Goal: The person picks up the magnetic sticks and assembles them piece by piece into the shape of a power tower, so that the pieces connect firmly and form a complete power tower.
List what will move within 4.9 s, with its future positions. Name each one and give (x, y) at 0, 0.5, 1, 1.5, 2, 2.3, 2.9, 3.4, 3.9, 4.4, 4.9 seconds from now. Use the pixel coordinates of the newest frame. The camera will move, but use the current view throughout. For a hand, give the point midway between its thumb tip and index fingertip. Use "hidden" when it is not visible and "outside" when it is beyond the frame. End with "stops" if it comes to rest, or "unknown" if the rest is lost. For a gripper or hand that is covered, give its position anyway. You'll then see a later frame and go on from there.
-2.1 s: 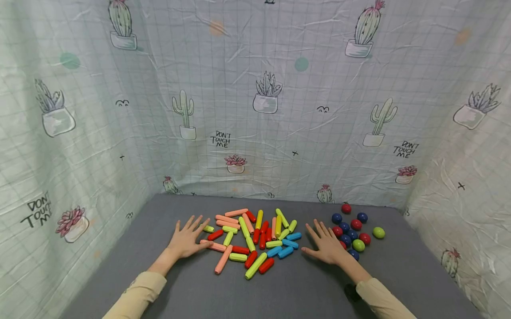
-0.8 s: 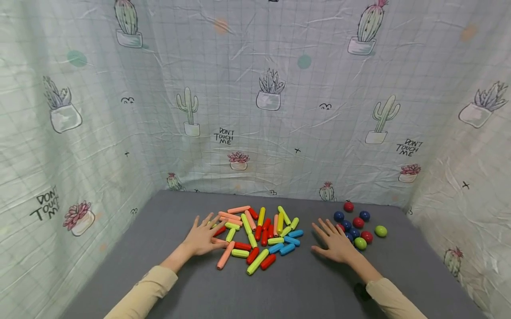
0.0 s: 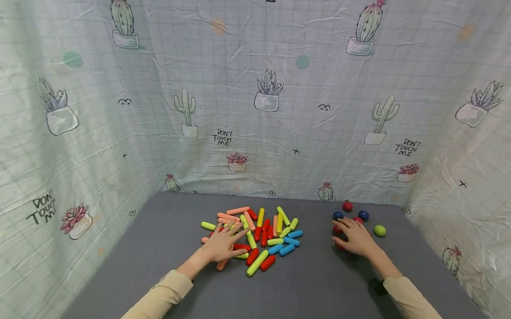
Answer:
red magnetic ball: (337, 230) (337, 230) (336, 229) (334, 230) (334, 228) (334, 227) (332, 228) (312, 233) (305, 236) (306, 249) (304, 253)
short blue magnetic stick: (287, 250) (287, 250) (287, 250) (288, 250) (291, 252) (295, 256) (295, 249) (295, 243) (296, 241) (300, 256) (298, 265)
left hand: (246, 241) (264, 244) (283, 251) (284, 254) (286, 254) (293, 257) (291, 252) (288, 245) (291, 245) (295, 262) (296, 274)
right hand: (332, 230) (334, 228) (332, 230) (331, 231) (330, 230) (331, 229) (328, 230) (308, 236) (300, 239) (302, 253) (301, 251)

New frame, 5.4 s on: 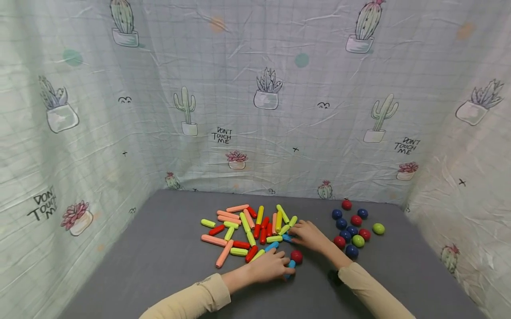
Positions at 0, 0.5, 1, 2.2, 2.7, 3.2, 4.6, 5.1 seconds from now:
red magnetic ball: (296, 256) (293, 256) (295, 258) (289, 260) (286, 261) hidden hidden hidden
red magnetic ball: (339, 242) (339, 242) (339, 242) (339, 242) (339, 242) (339, 242) (306, 243) (299, 245)
short blue magnetic stick: (290, 268) (286, 271) (286, 272) (297, 274) (295, 274) (295, 274) (296, 271) (304, 271)
short blue magnetic stick: (287, 237) (290, 238) (292, 239) (300, 253) stops
left hand: (290, 279) (289, 275) (288, 273) (290, 262) (288, 266) (291, 265) (289, 267) (294, 273)
right hand: (288, 240) (286, 240) (286, 241) (297, 256) (323, 242) (333, 243) (302, 247) (297, 233)

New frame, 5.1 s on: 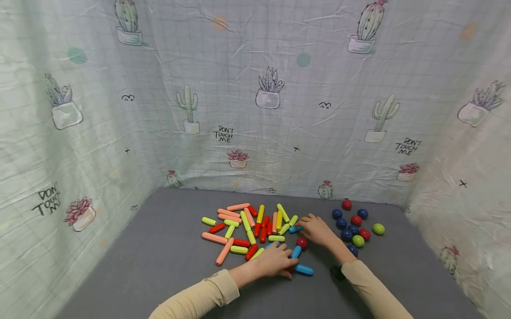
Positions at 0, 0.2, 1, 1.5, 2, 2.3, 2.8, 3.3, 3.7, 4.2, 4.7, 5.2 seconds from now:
red magnetic ball: hidden (291, 272) (298, 276) (300, 277) (299, 276) hidden hidden hidden (295, 271) (301, 275) (308, 275) (308, 275)
red magnetic ball: (302, 243) (302, 243) (302, 243) (293, 243) (293, 243) (293, 242) (293, 242) (293, 242) (293, 243) (293, 245) stops
dark blue magnetic ball: (352, 251) (352, 251) (352, 251) (352, 251) (351, 249) (350, 250) (326, 255) (318, 258) (318, 257) (318, 254) (322, 251) (321, 251)
short blue magnetic stick: (303, 269) (305, 271) (311, 270) (311, 268) (312, 267) (313, 267) (313, 265) (311, 263) (307, 264) (310, 264) (315, 263) (315, 262)
short blue magnetic stick: (296, 253) (295, 255) (297, 256) (297, 259) hidden hidden hidden hidden hidden (297, 264) (300, 260) (300, 260)
short blue magnetic stick: (295, 229) (295, 230) (309, 245) (305, 247) (307, 248) (312, 249) (309, 248) stops
left hand: (293, 272) (294, 274) (299, 276) (301, 277) (305, 263) (313, 268) (308, 267) (309, 262) (307, 249) (306, 250) (288, 243) (277, 240)
right hand: (297, 232) (296, 231) (308, 248) (308, 249) (344, 249) (347, 252) (324, 257) (316, 263) (316, 260) (317, 258) stops

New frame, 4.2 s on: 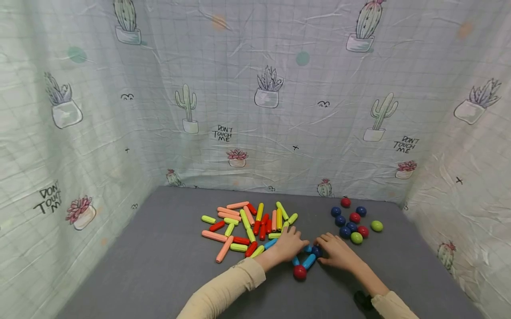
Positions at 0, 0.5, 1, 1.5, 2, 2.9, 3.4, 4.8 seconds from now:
red magnetic ball: (299, 272) (307, 272) (307, 272) (307, 272) (307, 272) (307, 272) (287, 256) (285, 248)
red magnetic ball: (292, 242) (292, 243) (291, 245) (291, 245) (291, 245) (291, 245) (300, 236) (313, 244)
dark blue magnetic ball: (316, 251) (320, 248) (320, 248) (320, 248) (320, 247) (320, 249) (316, 258) (307, 271)
short blue magnetic stick: (295, 261) (299, 257) (299, 257) (299, 257) (299, 257) (299, 257) (294, 245) (296, 257)
short lime magnetic stick: (274, 236) hidden hidden hidden (284, 223) (296, 236) (302, 228) (315, 235)
short red magnetic stick: (265, 255) (265, 255) (265, 255) (265, 255) (265, 255) (265, 255) (275, 247) (287, 239)
left hand: (305, 248) (287, 240) (276, 237) (278, 234) (286, 227) (278, 248) (273, 248) (279, 240)
right hand: (315, 255) (318, 253) (318, 252) (318, 252) (318, 251) (318, 252) (312, 259) (314, 241)

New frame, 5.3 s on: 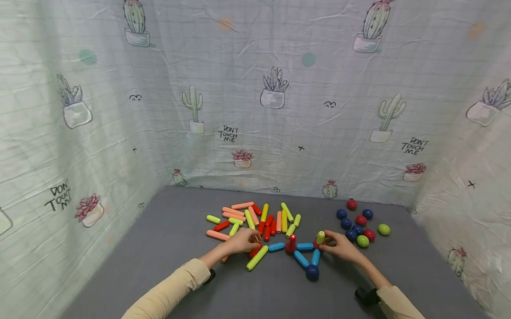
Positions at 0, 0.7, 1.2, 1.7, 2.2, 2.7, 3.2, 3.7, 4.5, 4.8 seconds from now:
red magnetic ball: (290, 249) (307, 240) (307, 245) stops
red magnetic ball: (318, 245) (331, 261) (326, 271) (326, 275) stops
dark blue magnetic ball: (312, 273) (302, 265) (295, 269) stops
short blue magnetic stick: (315, 258) (317, 262) (311, 269) stops
short blue magnetic stick: (305, 246) (318, 250) (316, 257) stops
short blue magnetic stick: (276, 247) (281, 244) (297, 250) (295, 258) stops
short lime magnetic stick: (320, 237) (333, 250) (328, 260) (327, 263) stops
short red magnetic stick: (292, 241) (307, 232) (307, 236) (308, 239) (308, 239) (308, 239) (308, 239) (308, 239) (312, 237) (314, 238)
lime green magnetic ball: (363, 241) (363, 241) (363, 241) (363, 241) (363, 240) (351, 233) (300, 248) stops
dark blue magnetic ball: (351, 235) (351, 235) (351, 235) (351, 235) (351, 235) (343, 232) (329, 223) (329, 223) (323, 219) (316, 225)
left hand: (260, 244) (280, 247) (296, 253) (297, 263) (294, 267) (299, 264) (295, 261) (293, 244) (311, 236) (312, 237)
right hand: (317, 243) (327, 258) (322, 269) (321, 271) (357, 244) (348, 235) (297, 251) (328, 218) (321, 221) (315, 227)

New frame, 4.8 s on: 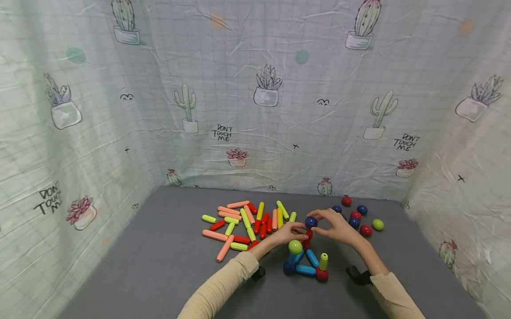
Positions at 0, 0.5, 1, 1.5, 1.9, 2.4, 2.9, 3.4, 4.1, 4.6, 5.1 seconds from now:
red magnetic ball: (366, 230) (366, 230) (365, 230) (346, 228) (326, 246) (329, 252) (329, 253) (328, 253) (330, 253) (329, 253) (333, 253)
long peach magnetic stick: (224, 248) (224, 248) (224, 248) (224, 248) (224, 248) (224, 248) (227, 244) (230, 239) (289, 241) (314, 260) (313, 262)
left hand: (307, 234) (306, 234) (299, 223) (312, 243) (300, 249) (299, 248) (238, 247) (224, 246) (291, 243) (314, 256) (314, 260)
right hand: (310, 224) (325, 221) (362, 228) (343, 231) (322, 251) (324, 256) stops

